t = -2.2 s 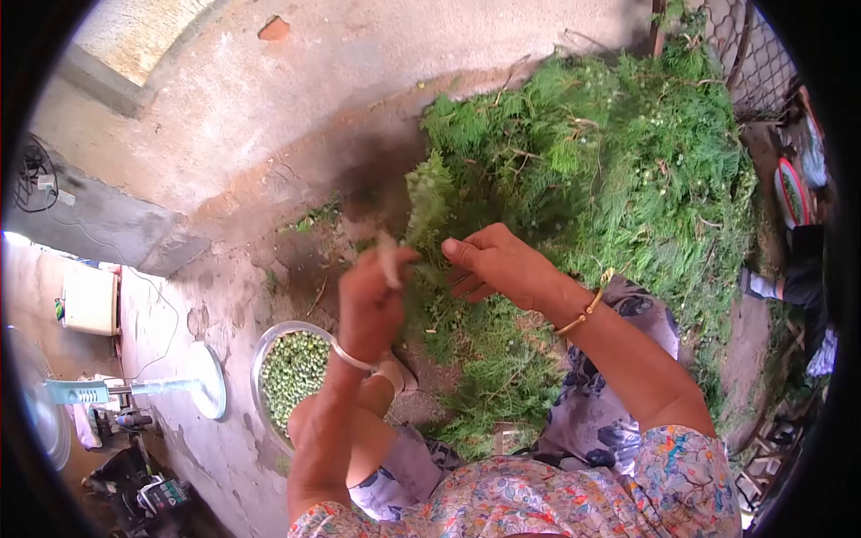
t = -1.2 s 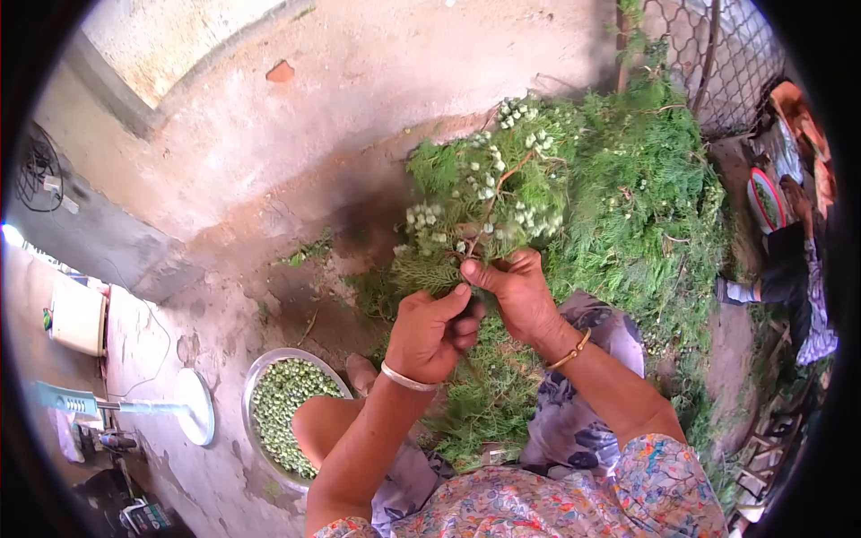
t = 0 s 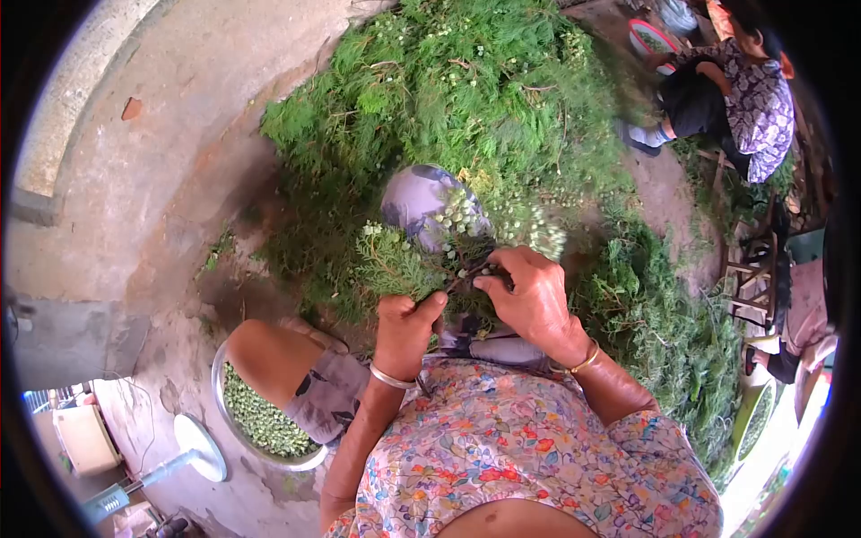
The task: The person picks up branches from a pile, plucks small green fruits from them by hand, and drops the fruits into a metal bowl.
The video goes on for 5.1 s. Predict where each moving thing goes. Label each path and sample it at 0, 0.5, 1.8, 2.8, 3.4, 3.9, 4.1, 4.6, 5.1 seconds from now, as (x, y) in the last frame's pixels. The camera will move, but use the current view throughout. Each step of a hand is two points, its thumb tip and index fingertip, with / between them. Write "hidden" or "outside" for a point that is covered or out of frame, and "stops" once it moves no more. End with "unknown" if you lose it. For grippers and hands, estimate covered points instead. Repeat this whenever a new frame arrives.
cypress branch with green fruits: (460, 262) (456, 265) (449, 269) (446, 273) (439, 280) stops
handful of small green fruits: hidden hidden hidden (511, 256) (508, 256) (506, 257) (503, 252) (495, 242) (487, 247)
left hand: (441, 295)/(440, 307) (442, 298)/(442, 308) (436, 305)/(437, 319) (432, 308)/(434, 320) (415, 317)/(417, 320) (415, 322)/(417, 325) stops
right hand: (487, 278)/(497, 263) (504, 267)/(503, 262) (479, 274)/(493, 269) (488, 256)/(502, 246) (491, 256)/(499, 244) (480, 261)/(491, 251) (490, 246)/(493, 250) (469, 254)/(487, 236) (473, 255)/(482, 238)

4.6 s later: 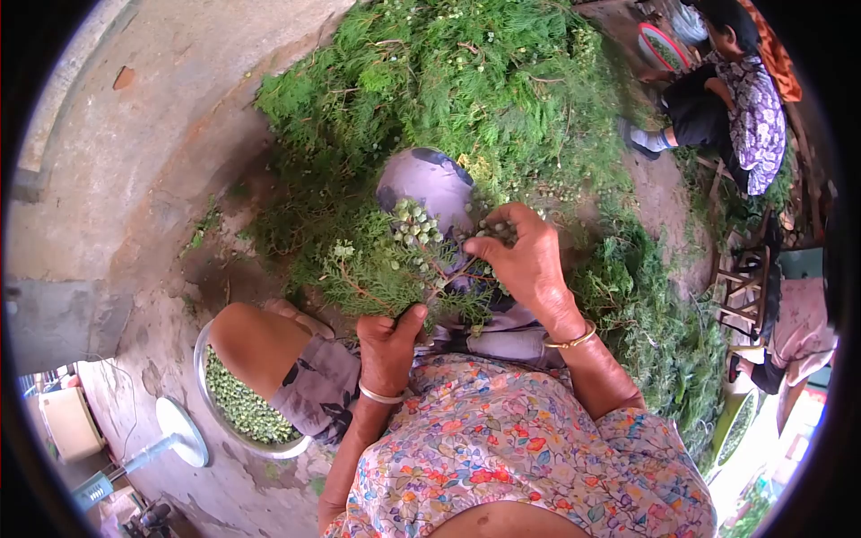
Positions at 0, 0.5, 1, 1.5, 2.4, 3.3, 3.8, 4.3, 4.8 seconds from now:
handful of small green fruits: (503, 231) (495, 236) (498, 234) (501, 231) (528, 205) hidden hidden hidden hidden
left hand: (419, 309)/(423, 313) (418, 311)/(421, 316) (414, 309)/(417, 313) (415, 310)/(418, 315) (411, 313)/(413, 315) (402, 316)/(405, 327) stops
right hand: (476, 243)/(496, 225) (480, 243)/(491, 227) (498, 223)/(497, 217) (487, 233)/(498, 222) (529, 191)/(522, 186) (496, 228)/(496, 225) (529, 237)/(528, 246) (469, 289)/(492, 266) (468, 283)/(487, 269)

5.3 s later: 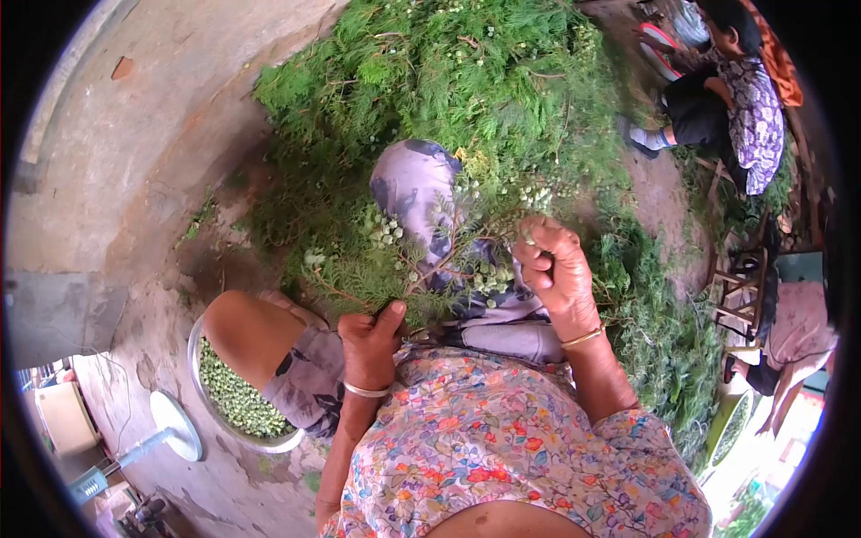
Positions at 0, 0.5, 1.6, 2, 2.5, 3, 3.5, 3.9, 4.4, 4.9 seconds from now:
cypress branch with green fruits: (430, 262) (407, 262) (371, 268) (438, 252) (438, 253) (443, 263) stops
handful of small green fruits: (538, 250) (519, 274) hidden hidden hidden hidden hidden (517, 290) hidden hidden
left hand: (398, 305)/(397, 315) (406, 302)/(401, 332) (399, 302)/(393, 320) (412, 291)/(409, 314) (415, 293)/(414, 314) (412, 290)/(407, 307) (418, 298)/(415, 309) (415, 296)/(415, 309) (417, 298)/(412, 305) (414, 297)/(411, 317)
right hand: (536, 231)/(536, 232) (519, 231)/(511, 246) (452, 252)/(437, 248) (512, 287)/(530, 261) (483, 268)/(501, 245) (514, 267)/(508, 266) (525, 272)/(519, 280) (523, 277)/(510, 279) (518, 278)/(509, 267) (544, 274)/(545, 270)

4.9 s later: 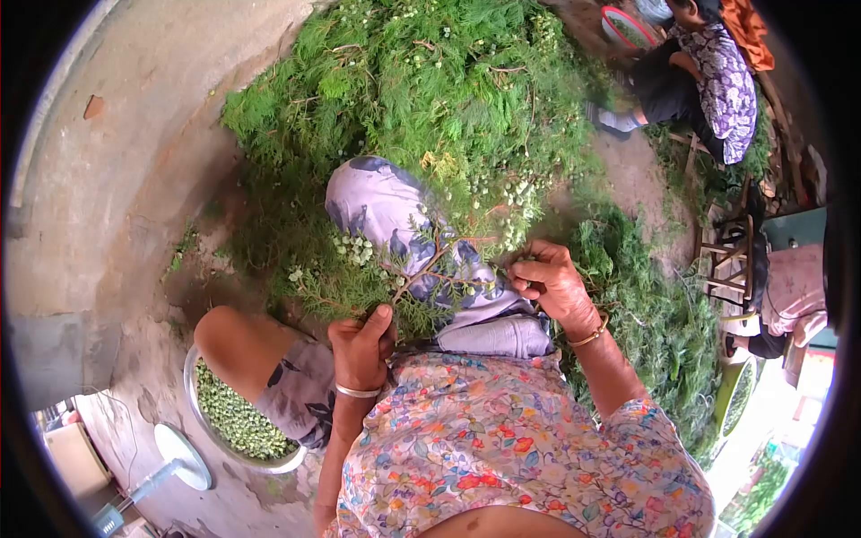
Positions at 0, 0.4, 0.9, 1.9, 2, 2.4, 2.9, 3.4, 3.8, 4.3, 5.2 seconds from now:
cypress branch with green fruits: (417, 269) (416, 270) (427, 276) (417, 278) (416, 276) (420, 276) (362, 275) (353, 256) (406, 283) (438, 271) (450, 247)
handful of small green fruits: hidden hidden hidden hidden hidden (508, 279) (397, 290) hidden hidden hidden hidden
left hand: (386, 307)/(385, 327) (387, 310)/(387, 322) (393, 312)/(393, 326) (382, 309)/(386, 321) (381, 311)/(382, 320) (384, 310)/(385, 320) (398, 322)/(400, 332) (364, 311)/(372, 315) (370, 321)/(369, 323) (364, 330)/(344, 320) (491, 275)/(497, 256)
right hand: (515, 270)/(516, 266) (486, 294)/(489, 288) (509, 279)/(508, 285) (484, 299)/(483, 281) (502, 301)/(493, 289) (543, 252)/(488, 256) (443, 253)/(376, 259) (115, 399)/(122, 361) (548, 220)/(524, 229) (525, 262)/(529, 265) (538, 271)/(559, 242)

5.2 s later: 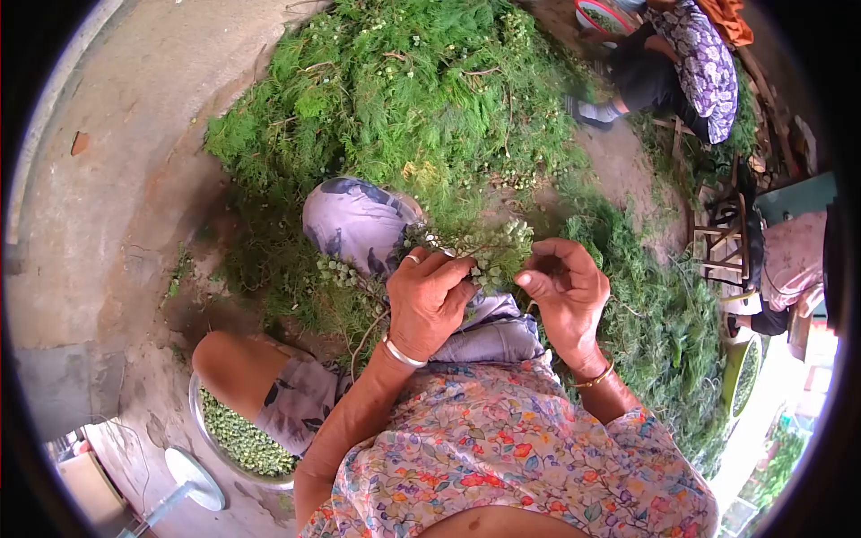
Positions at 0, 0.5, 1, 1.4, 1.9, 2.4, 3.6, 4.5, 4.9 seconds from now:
cypress branch with green fruits: (424, 260) (414, 265) (414, 266) (415, 265) (411, 263) (418, 265) (408, 255) stops
handful of small green fruits: hidden hidden hidden hidden hidden (531, 262) (499, 229) (486, 239) (480, 228)
left hand: (467, 284)/(471, 265) (473, 295)/(474, 279) (475, 288)/(468, 288) (472, 294)/(469, 288) (470, 298)/(466, 289) (482, 316)/(471, 299) (466, 277)/(464, 256) (470, 282)/(468, 274) (470, 281)/(467, 275)
right hand: (514, 276)/(533, 245) (482, 299)/(486, 261) (493, 273)/(481, 273) (482, 288)/(480, 283) (518, 267)/(515, 265) (546, 227)/(526, 248) (474, 235)/(504, 211) (471, 246)/(475, 230) (467, 230)/(465, 223)

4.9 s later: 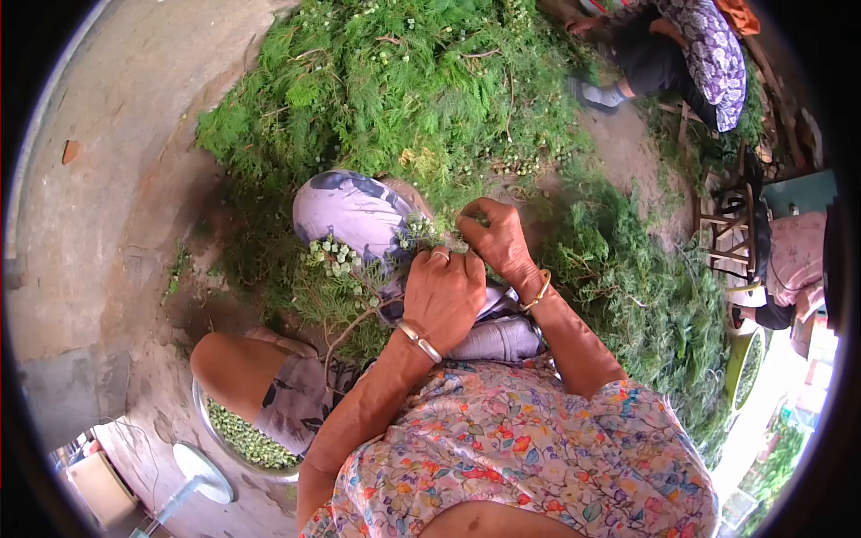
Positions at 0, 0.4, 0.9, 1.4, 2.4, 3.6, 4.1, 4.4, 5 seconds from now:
cypress branch with green fruits: (400, 256) (395, 258) (396, 256) (404, 269) (340, 395) (329, 325) (361, 308) (359, 315) (348, 322)
handful of small green fruits: (480, 221) (484, 233) (514, 209) (547, 185) (324, 292) (322, 326) (348, 329) (332, 332) (337, 347)
left hand: (469, 279)/(466, 273) (464, 277)/(466, 264) (467, 276)/(465, 268) (489, 273)/(479, 257) (280, 277)/(298, 243) (283, 309)/(308, 286) (325, 308)/(338, 296) (307, 310)/(322, 296) (318, 316)/(329, 312)
right hand: (466, 223)/(464, 216) (463, 247)/(462, 242) (455, 219)/(457, 216) (547, 158)/(536, 159) (277, 251)/(258, 293) (307, 307)/(308, 306) (328, 291)/(336, 297) (337, 269)/(348, 287) (329, 310)/(337, 306)

